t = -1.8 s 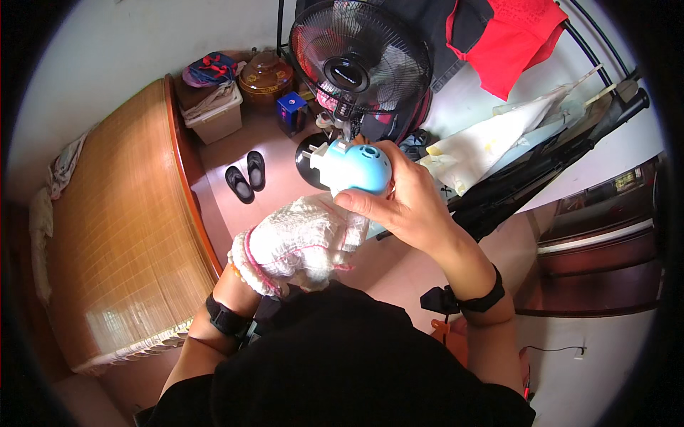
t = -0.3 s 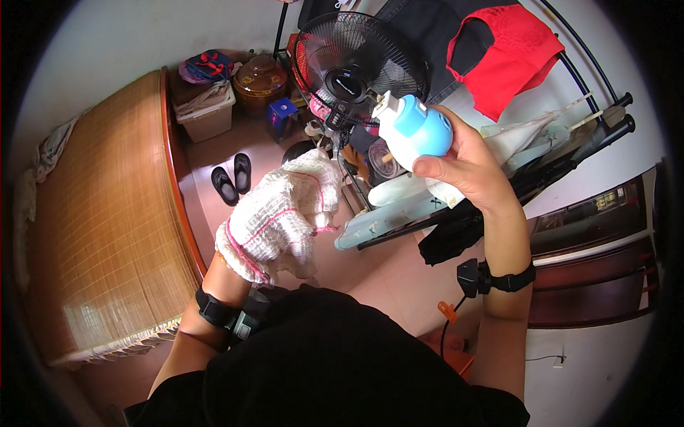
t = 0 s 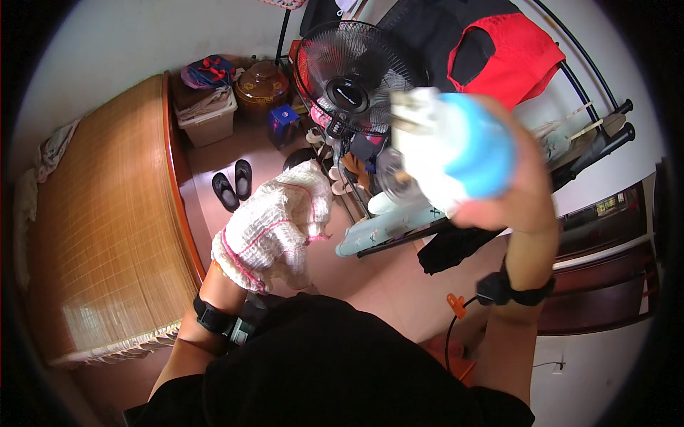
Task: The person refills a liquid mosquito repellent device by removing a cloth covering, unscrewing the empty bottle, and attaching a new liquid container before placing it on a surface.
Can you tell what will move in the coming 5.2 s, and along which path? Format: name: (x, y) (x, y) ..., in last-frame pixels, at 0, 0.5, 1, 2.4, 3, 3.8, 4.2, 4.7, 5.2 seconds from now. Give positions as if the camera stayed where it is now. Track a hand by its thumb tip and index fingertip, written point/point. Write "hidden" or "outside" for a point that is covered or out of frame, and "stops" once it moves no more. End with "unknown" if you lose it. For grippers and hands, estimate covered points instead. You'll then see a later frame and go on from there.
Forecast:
blue and white mosquito repellent device: (454, 149) (408, 128) (522, 110) (415, 132) (415, 120) (401, 129) (462, 108) (427, 118) (422, 127)
left hand: (322, 222)/(323, 206) (309, 231)/(308, 217) (311, 233)/(309, 218) (309, 248)/(307, 229) (310, 242)/(305, 228) (304, 248)/(303, 228) (306, 255)/(305, 227) (305, 236)/(307, 223) (309, 235)/(303, 227)
right hand: (445, 214)/(439, 105) (410, 149)/(401, 118) (508, 135)/(456, 98) (416, 144)/(412, 124) (422, 131)/(407, 115) (403, 149)/(396, 114) (465, 132)/(459, 105) (433, 130)/(419, 103) (428, 155)/(412, 104)

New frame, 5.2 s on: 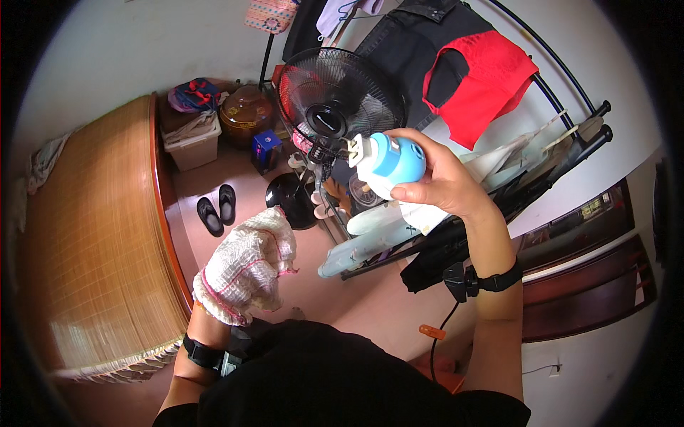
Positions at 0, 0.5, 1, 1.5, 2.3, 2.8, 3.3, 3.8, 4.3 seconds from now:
blue and white mosquito repellent device: (389, 163) (399, 170) (408, 145) (375, 174) (325, 364) (313, 284) (308, 217) (303, 224) (297, 240)
white cloth with pink trim: (246, 265) (245, 266) (243, 265) (244, 266) (248, 268) (228, 269) (234, 257) (244, 247) (239, 256)
left hand: (285, 268)/(279, 260) (279, 291)/(278, 261) (280, 276)/(278, 263) (279, 284)/(280, 262) (285, 279)/(289, 254) (289, 272)/(290, 244) (288, 250)/(288, 220) (282, 244)/(291, 210) (284, 262)/(281, 229)
right hand: (394, 192)/(380, 140) (409, 202)/(385, 140) (402, 177)/(394, 148) (388, 182)/(366, 159) (311, 333)/(337, 336) (326, 297)/(331, 225) (309, 237)/(317, 185) (297, 246)/(309, 197) (291, 262)/(296, 211)

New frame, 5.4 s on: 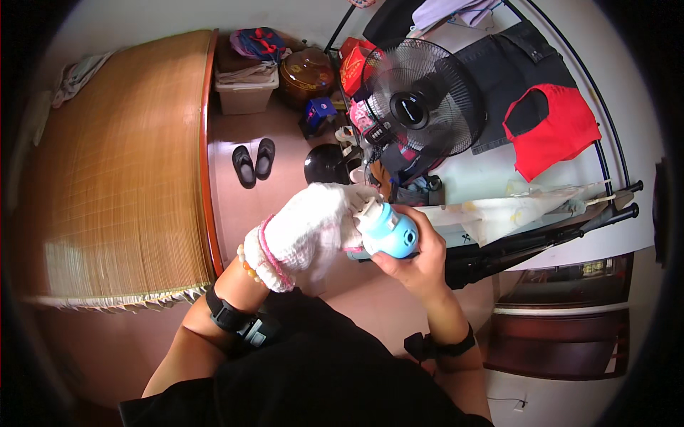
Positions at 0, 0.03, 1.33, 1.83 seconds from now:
blue and white mosquito repellent device: (387, 231) (388, 233) (477, 358) (493, 359)
white cloth with pink trim: (308, 232) (309, 234) (484, 347) (505, 338)
left hand: (360, 203)/(380, 199) (372, 214)/(384, 202) (478, 367)/(480, 356) (497, 356)/(501, 352)
right hand: (375, 251)/(397, 209) (370, 255)/(399, 211) (472, 361)/(483, 353) (493, 355)/(495, 357)

